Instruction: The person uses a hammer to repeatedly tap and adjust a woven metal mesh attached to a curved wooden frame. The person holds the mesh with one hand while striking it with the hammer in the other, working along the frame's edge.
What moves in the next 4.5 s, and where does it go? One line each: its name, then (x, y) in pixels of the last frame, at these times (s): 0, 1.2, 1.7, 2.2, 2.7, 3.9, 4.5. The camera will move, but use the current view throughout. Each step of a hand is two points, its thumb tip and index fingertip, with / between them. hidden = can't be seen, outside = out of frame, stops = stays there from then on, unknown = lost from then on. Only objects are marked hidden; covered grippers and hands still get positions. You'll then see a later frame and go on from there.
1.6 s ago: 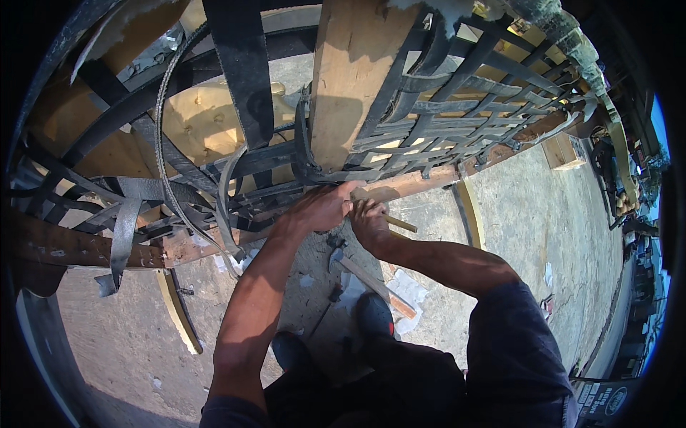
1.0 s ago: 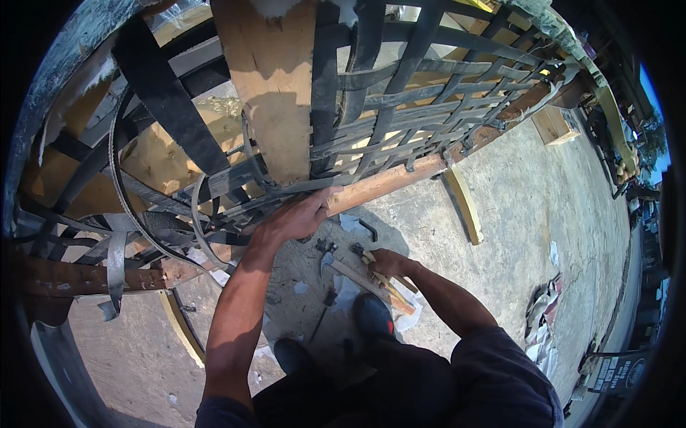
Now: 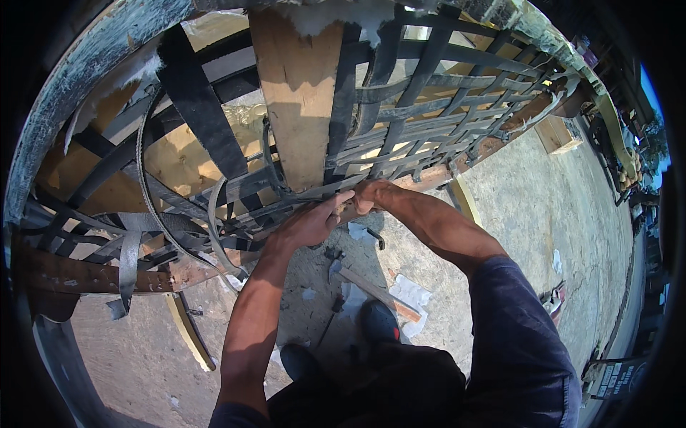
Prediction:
yellow-handled pincers: (352, 207) (379, 230) (376, 223) (379, 209) (372, 212) (379, 262) (366, 212)
left hand: (335, 220)/(349, 193) (336, 210)/(353, 180) (335, 223)/(350, 191) (343, 221)/(356, 188) (331, 227)/(342, 193) (325, 234)/(341, 187) (331, 228)/(342, 181)
right hand: (362, 210)/(363, 207) (378, 240)/(382, 230) (380, 224)/(377, 227) (372, 218)/(371, 222) (355, 210)/(358, 206) (373, 264)/(373, 263) (361, 212)/(360, 211)

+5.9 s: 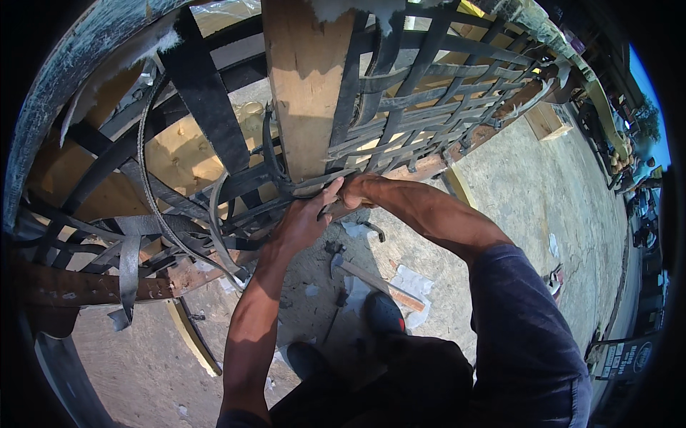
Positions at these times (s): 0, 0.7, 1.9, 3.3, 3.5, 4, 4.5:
yellow-handled pincers: hidden (409, 214) (415, 232) (385, 188) (384, 197) (400, 253) (411, 205)
right hand: (365, 205)/(365, 205) (415, 224)/(414, 218) (407, 232)/(406, 231) (386, 195)/(394, 198) (385, 205)/(393, 198) (388, 245)/(386, 247) (401, 203)/(403, 214)

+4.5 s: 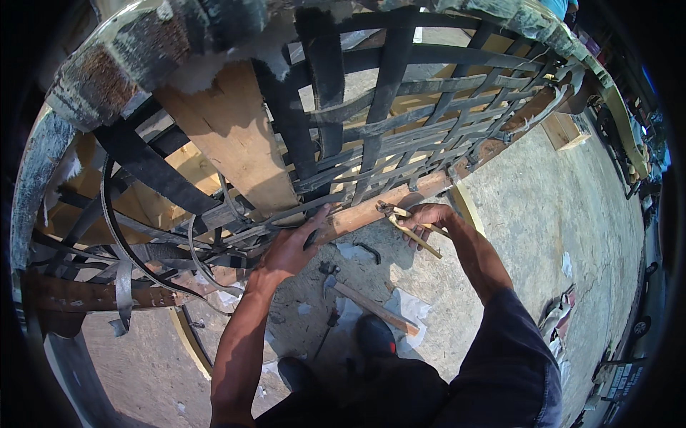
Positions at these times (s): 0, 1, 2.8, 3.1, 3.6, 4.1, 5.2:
yellow-handled pincers: (409, 225) (387, 267) (381, 230) (379, 235) (399, 277) stops
dark-handled screwdriver: (327, 332) (327, 332) (327, 332) (327, 332) (325, 332) (350, 275) (349, 247)
right hand: (398, 223)/(402, 233) (381, 269)/(377, 265) (371, 230)/(374, 238) (366, 237)/(372, 237) (348, 309)/(340, 300) (358, 293)/(356, 284) (347, 257)/(347, 256)

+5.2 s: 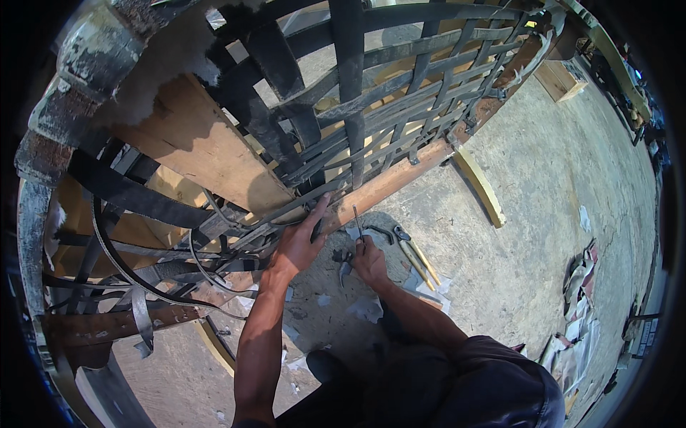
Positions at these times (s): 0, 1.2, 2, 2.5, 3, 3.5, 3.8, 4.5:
yellow-handled pincers: (415, 255) (404, 236) (374, 182) (402, 234) (427, 151) (437, 156) (453, 207) (456, 129)
dark-handled screwdriver: (359, 231) (375, 260) stops
left hand: (324, 237)/(325, 194) (326, 235)/(328, 193) (328, 237)/(330, 195) (328, 235)/(330, 196) (327, 235)/(330, 195) (327, 236)/(329, 196) (333, 249)/(334, 211) (418, 220)/(411, 210)
right hand: (359, 241)/(360, 240) (415, 243)/(413, 228) (381, 200)/(369, 186) (404, 236)/(405, 226) (428, 159)/(423, 147) (438, 161)/(440, 162) (461, 215)/(463, 206) (452, 153)/(443, 134)

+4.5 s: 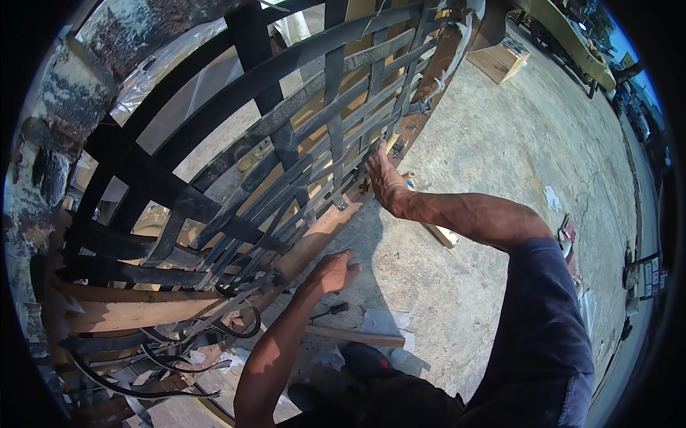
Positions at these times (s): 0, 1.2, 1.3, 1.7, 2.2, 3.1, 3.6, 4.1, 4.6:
yellow-handled pincers: (378, 159) (387, 176) (387, 176) (393, 189) (390, 197) (392, 179) (401, 179) (390, 254) (389, 200)
left hand: (356, 267)/(350, 254) outside/(271, 405) outside/(274, 402) (271, 424)/(261, 397) unknown
right hand: (381, 184)/(368, 165) (375, 176)/(369, 166) (391, 163)/(380, 162) (389, 194)/(390, 186) (390, 199)/(385, 188) (395, 186)/(393, 185) (400, 185)/(403, 183) (384, 249)/(385, 247) (388, 200)/(387, 200)

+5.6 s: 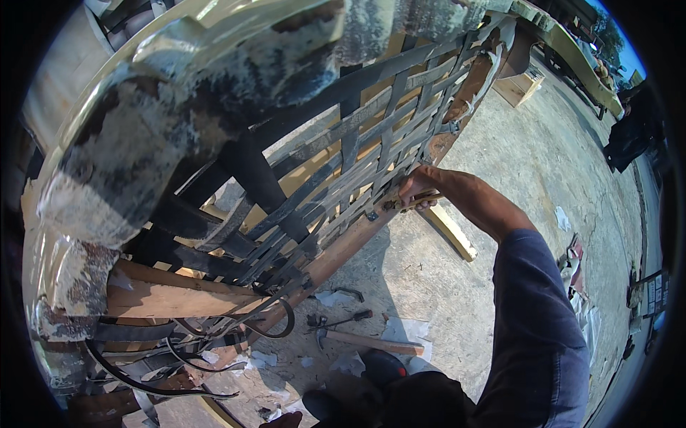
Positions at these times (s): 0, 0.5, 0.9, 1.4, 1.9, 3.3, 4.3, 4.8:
yellow-handled pincers: (411, 201) (397, 233) (441, 190) (443, 194) (412, 207) (412, 187) (411, 189) (416, 203)
left hand: outside/(300, 417) outside/(300, 412) outside/(300, 417) outside/(299, 412) outside/(296, 402) (295, 426)/(289, 400) (294, 420)/(287, 395) (295, 420)/(287, 394)
right hand: (405, 209)/(408, 210) (396, 242)/(401, 235) (440, 193)/(438, 192) (433, 197)/(435, 201) (412, 199)/(404, 199) (413, 174)/(406, 175) (418, 178)/(410, 176) (420, 183)/(418, 189)

